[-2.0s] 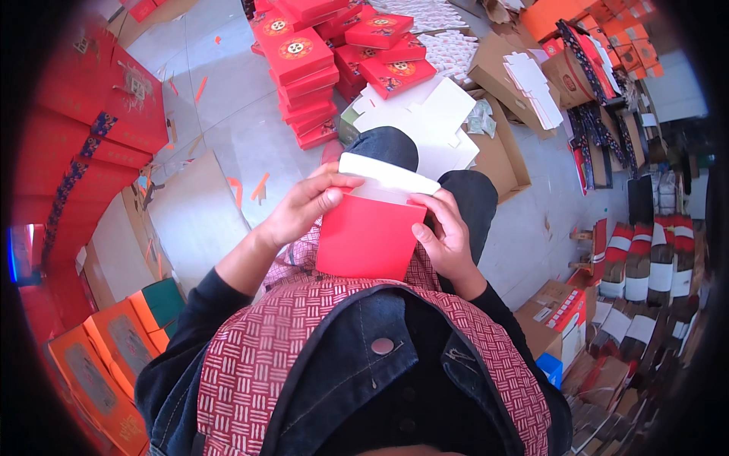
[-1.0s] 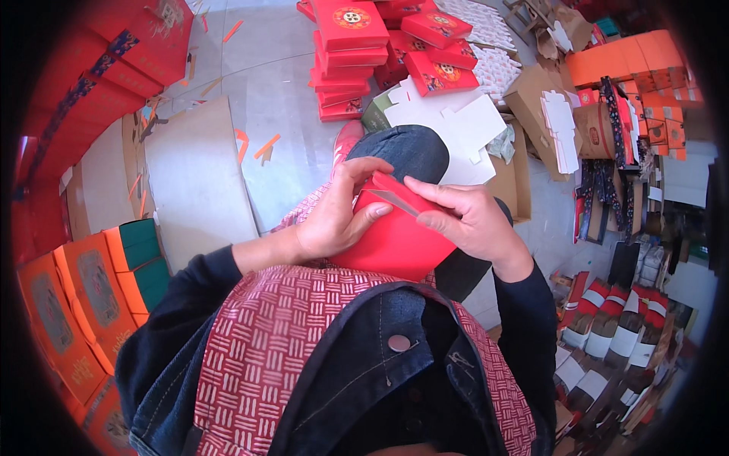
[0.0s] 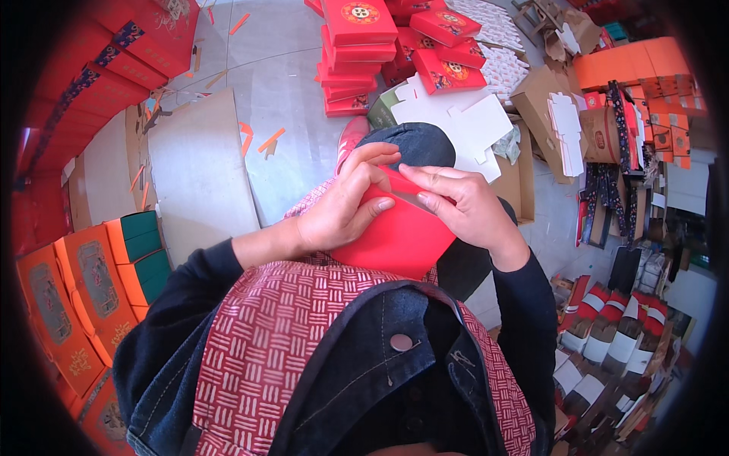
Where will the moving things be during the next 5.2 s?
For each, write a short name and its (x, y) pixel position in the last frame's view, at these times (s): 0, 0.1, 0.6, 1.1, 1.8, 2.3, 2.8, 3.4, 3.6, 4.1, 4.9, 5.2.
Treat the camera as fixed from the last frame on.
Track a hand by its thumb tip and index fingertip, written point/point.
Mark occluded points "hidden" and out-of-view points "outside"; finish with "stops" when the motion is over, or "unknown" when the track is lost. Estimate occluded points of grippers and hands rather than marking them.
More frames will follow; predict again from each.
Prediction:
red cardboard gift box: (399, 229) (400, 230) (400, 229) (405, 231) (405, 234) (405, 232) (404, 232) (408, 235) (407, 234) (406, 238) (411, 247) (414, 252)
left hand: (389, 201)/(386, 190) (389, 198)/(385, 190) (379, 189)/(376, 186) (381, 190)/(379, 189) (383, 196)/(379, 193) (387, 201)/(383, 193) (398, 208)/(396, 194) (402, 208)/(397, 200) (401, 206)/(399, 198) (404, 212)/(399, 205) (428, 220)/(439, 209) (429, 224)/(443, 216)
right hand: (424, 197)/(406, 169) (423, 199)/(404, 174) (463, 174)/(450, 162) (464, 209)/(459, 194) (461, 222)/(459, 206) (451, 221)/(463, 193) (462, 203)/(461, 195) (459, 212)/(457, 210) (456, 209)/(455, 207) (453, 225)/(452, 216) (456, 216)/(447, 203) (457, 217)/(452, 211)

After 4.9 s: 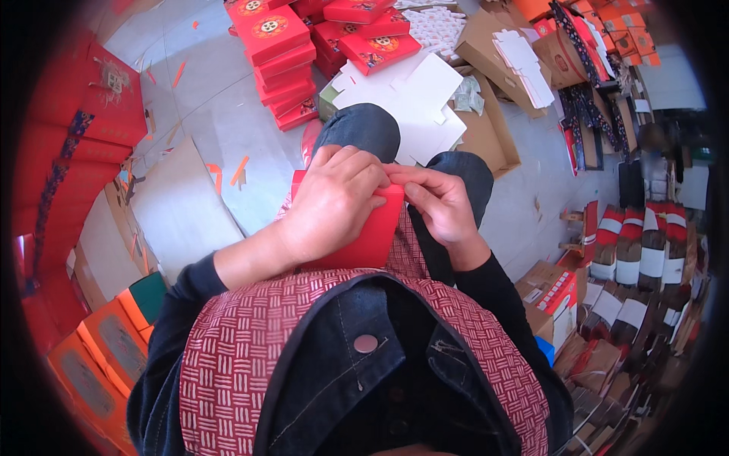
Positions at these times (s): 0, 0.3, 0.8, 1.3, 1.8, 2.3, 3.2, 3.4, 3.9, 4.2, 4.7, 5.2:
red cardboard gift box: (367, 230) (369, 234) (356, 229) (361, 232) (334, 223) (334, 226) (344, 206) (361, 127) (266, 152) (310, 161) (311, 152) (297, 141)
left hand: (374, 199)/(379, 184) (378, 202)/(385, 190) (378, 200)/(386, 196) (371, 193)/(379, 167) (330, 203)/(342, 187) (332, 205)/(344, 194) (307, 148)/(319, 152) (273, 146)/(298, 125) (256, 164)/(257, 163) (300, 163)/(299, 167) (322, 126)/(321, 124) (313, 136)/(316, 137)
right hand: (406, 185)/(392, 175) (408, 186)/(400, 181) (405, 200)/(401, 192) (404, 203)/(402, 195) (391, 202)/(388, 194) (385, 205)/(380, 196) (379, 179)/(368, 148) (370, 169)/(367, 157) (399, 164)/(390, 161) (419, 166)/(409, 167) (416, 160)/(431, 138) (408, 167)/(408, 152)

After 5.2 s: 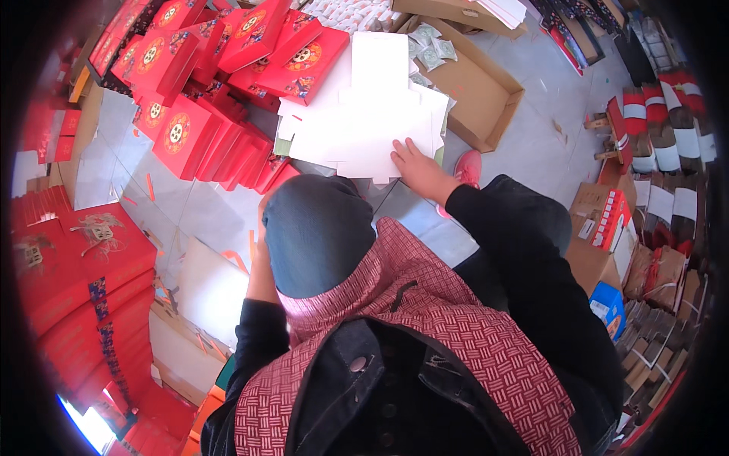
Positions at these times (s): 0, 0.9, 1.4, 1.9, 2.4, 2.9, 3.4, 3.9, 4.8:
red cardboard gift box: (370, 120) (566, 441) hidden hidden outside (506, 437) (480, 378) (478, 362) (467, 358)
left hand: (291, 198)/(295, 195) (387, 241)/(408, 228) (471, 281)/(469, 272) (318, 228)/(317, 190) (460, 386)/(532, 407) (443, 291)/(443, 272) (442, 305)/(436, 283) (449, 311)/(446, 281) (445, 318)/(451, 295)
right hand: (404, 170)/(396, 154) (478, 220)/(481, 211) (473, 272)/(476, 230) (512, 193)/(501, 176) (490, 227)/(480, 215) (503, 277)/(480, 251) (481, 319)/(473, 280) (489, 303)/(468, 267) (493, 292)/(474, 258)

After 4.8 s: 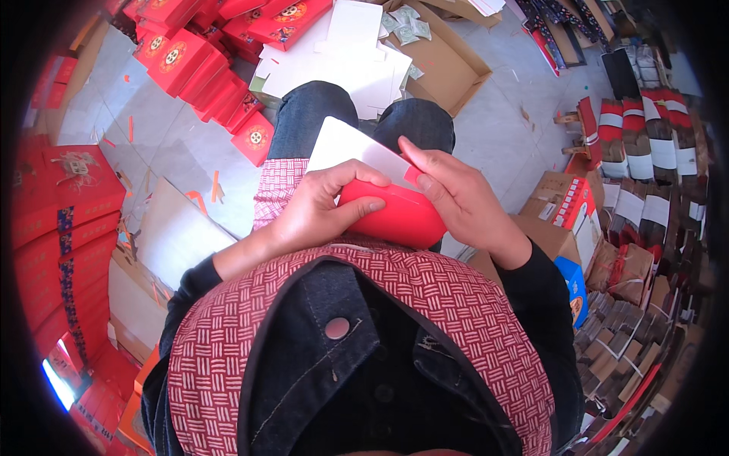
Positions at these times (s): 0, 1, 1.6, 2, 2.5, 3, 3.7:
red cardboard gift box: (385, 196) (381, 194) (382, 198) (384, 201) (368, 126) (355, 139) (356, 149)
left hand: (377, 207)/(383, 183) (373, 187)/(383, 175) (379, 185)/(388, 172) (380, 184)/(387, 177) (343, 116)/(302, 69) (342, 148)/(315, 89) (323, 99)/(335, 98)
right hand: (424, 177)/(405, 142) (419, 201)/(393, 165) (428, 220)/(394, 179) (426, 225)/(392, 183) (397, 159)/(418, 106) (408, 145)/(426, 106) (413, 116)/(402, 107)

